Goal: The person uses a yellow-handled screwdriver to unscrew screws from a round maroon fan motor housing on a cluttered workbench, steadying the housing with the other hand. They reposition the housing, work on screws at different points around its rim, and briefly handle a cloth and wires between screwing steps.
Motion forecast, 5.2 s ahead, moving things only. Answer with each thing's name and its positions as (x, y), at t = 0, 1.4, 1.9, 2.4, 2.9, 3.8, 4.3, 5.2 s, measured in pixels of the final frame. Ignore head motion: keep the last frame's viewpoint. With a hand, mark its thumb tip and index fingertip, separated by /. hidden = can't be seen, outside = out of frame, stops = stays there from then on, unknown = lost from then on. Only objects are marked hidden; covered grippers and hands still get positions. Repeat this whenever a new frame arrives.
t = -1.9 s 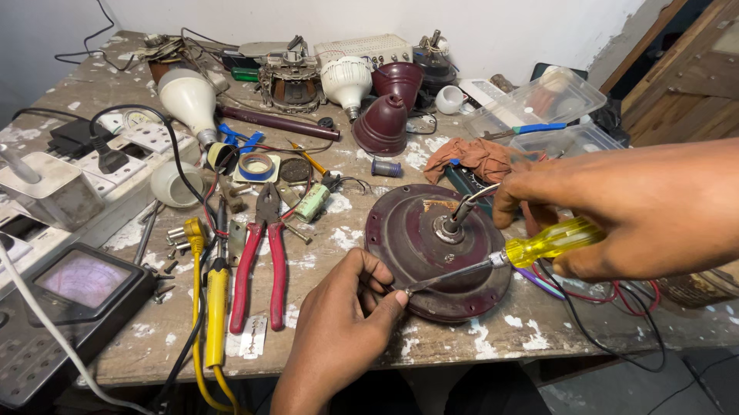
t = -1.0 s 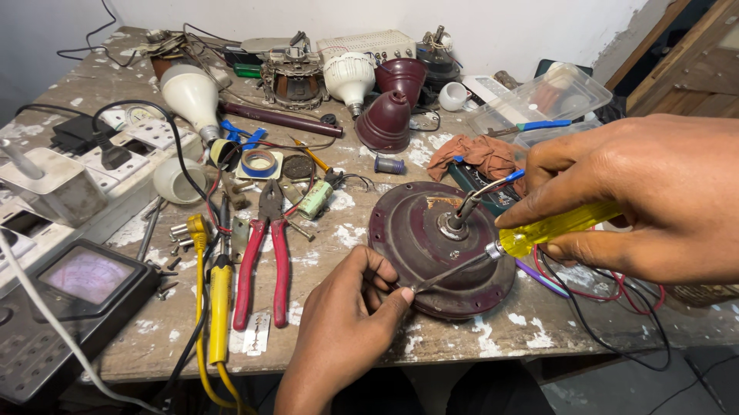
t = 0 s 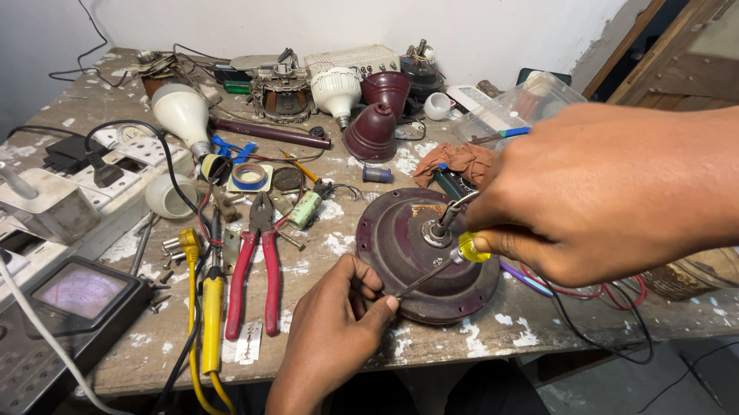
yellow-handled screwdriver: (471, 247) (463, 247) (455, 239) (471, 252) (462, 250) (456, 237) (480, 229) (482, 185)
left hand: (393, 303)/(373, 285) (396, 302)/(371, 287) (395, 301)/(371, 284) (398, 300)/(374, 285) (394, 304)/(371, 283) (395, 302)/(371, 283) (395, 299)/(373, 289) (383, 289)/(367, 278)
right hand: (491, 252)/(513, 239) (523, 236)/(477, 221) (489, 237)/(488, 206) (542, 246)/(500, 225) (486, 257)/(523, 238) (515, 237)/(465, 209) (533, 239)/(480, 197) (455, 214)/(472, 92)

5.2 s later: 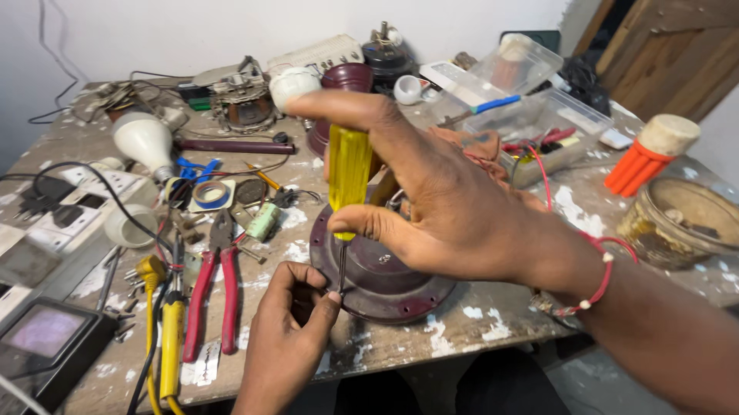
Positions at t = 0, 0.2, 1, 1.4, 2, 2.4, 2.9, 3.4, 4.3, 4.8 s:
yellow-handled screwdriver: (346, 198) (332, 189) (317, 189) (309, 190) (312, 193) (311, 183) (335, 191) (305, 196) (314, 201) (307, 202)
left hand: (337, 296)/(321, 286) (331, 288)/(317, 280) (326, 286)/(313, 273) stops
right hand: (336, 229)/(298, 104) (322, 212)/(290, 85) (336, 163)/(287, 96) (328, 165)/(279, 97) (330, 171)/(282, 107) (304, 197)/(264, 108) (327, 194)/(302, 106) (308, 177)/(254, 87) (278, 177)/(261, 115) (313, 183)/(257, 116)

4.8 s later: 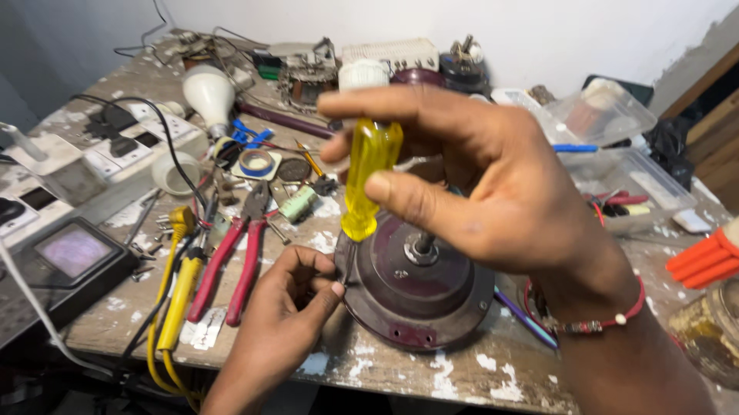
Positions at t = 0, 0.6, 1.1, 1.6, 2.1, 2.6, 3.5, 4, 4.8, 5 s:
yellow-handled screwdriver: (361, 207) (361, 217) (352, 203) (356, 209) (352, 214) (362, 206) (379, 178) (384, 211) (398, 212) (396, 190)
right hand: (374, 190)/(336, 104) (356, 191)/(356, 132) (359, 190)/(327, 78) (349, 193)/(324, 88) (362, 206)/(334, 119) (340, 191)/(327, 103) (347, 199)/(339, 76) (390, 198)/(348, 118) (366, 194)/(375, 113) (375, 210)/(364, 87)

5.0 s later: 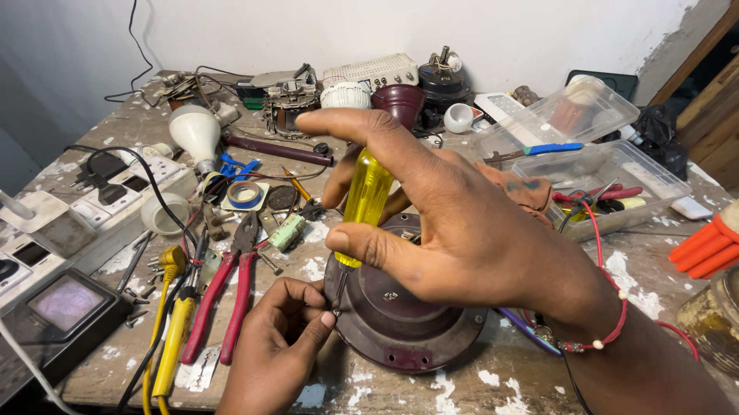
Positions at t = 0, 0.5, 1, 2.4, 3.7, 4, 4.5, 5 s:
yellow-handled screwdriver: (356, 224) (346, 241) (329, 254) (347, 271) (357, 295) (343, 292) (365, 282) (370, 277)
right hand: (338, 246)/(312, 127) (348, 234)/(314, 135) (340, 239)/(314, 145) (372, 274)/(345, 234) (431, 283)/(370, 253) (405, 271)/(345, 247) (437, 256)/(362, 253) (442, 270)/(371, 246)

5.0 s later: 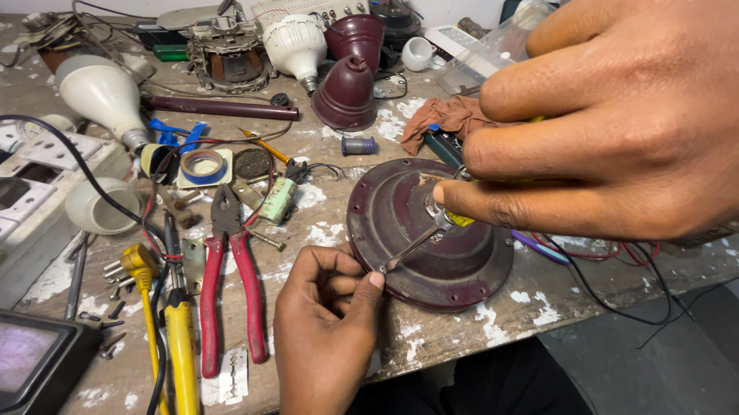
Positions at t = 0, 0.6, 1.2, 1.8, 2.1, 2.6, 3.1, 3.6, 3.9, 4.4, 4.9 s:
yellow-handled screwdriver: (460, 218) (408, 198) (463, 186) (456, 230) (491, 212) (516, 208) (523, 236) (506, 256) (477, 275) (461, 287) (458, 320)
left hand: (379, 275)/(358, 270) (365, 278)/(342, 269) (366, 277)/(337, 265) (384, 278)/(356, 265) (386, 280)/(357, 264) (389, 279)/(361, 267) (391, 285)/(366, 276) (386, 279)/(363, 269) (387, 281)/(364, 272) (384, 282)/(358, 276) (379, 279)/(356, 276)
right hand: (548, 192)/(461, 181) (490, 157)/(451, 122) (493, 189)/(493, 167) (504, 188)/(478, 161) (569, 201)/(474, 175) (604, 198)/(506, 181) (601, 223)/(500, 211) (572, 239)/(497, 213) (536, 256)/(492, 224) (536, 259)/(536, 232) (520, 279)/(527, 258)

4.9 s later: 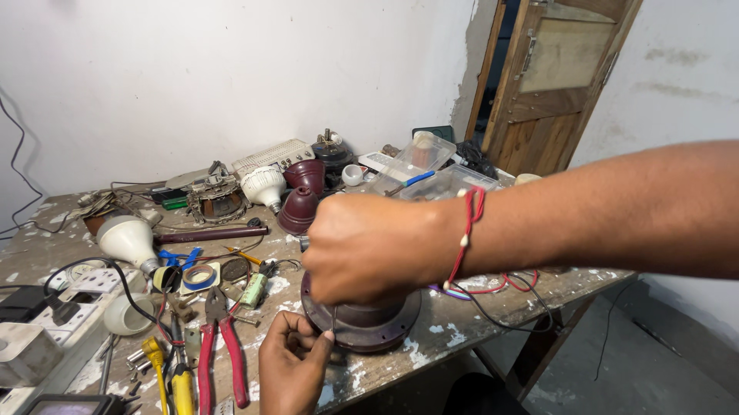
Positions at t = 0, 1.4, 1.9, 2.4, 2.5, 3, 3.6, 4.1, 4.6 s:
yellow-handled screwdriver: (335, 311) (343, 272) (355, 276) (370, 263) (368, 263) (358, 262) stops
right hand: (363, 286)/(362, 274) (371, 256)/(349, 258) (367, 270)/(365, 267) (396, 267)/(359, 259) (392, 263)/(359, 260) (378, 260)/(354, 255) (381, 256)/(356, 251) (391, 256)/(360, 252) (389, 257)/(358, 252)

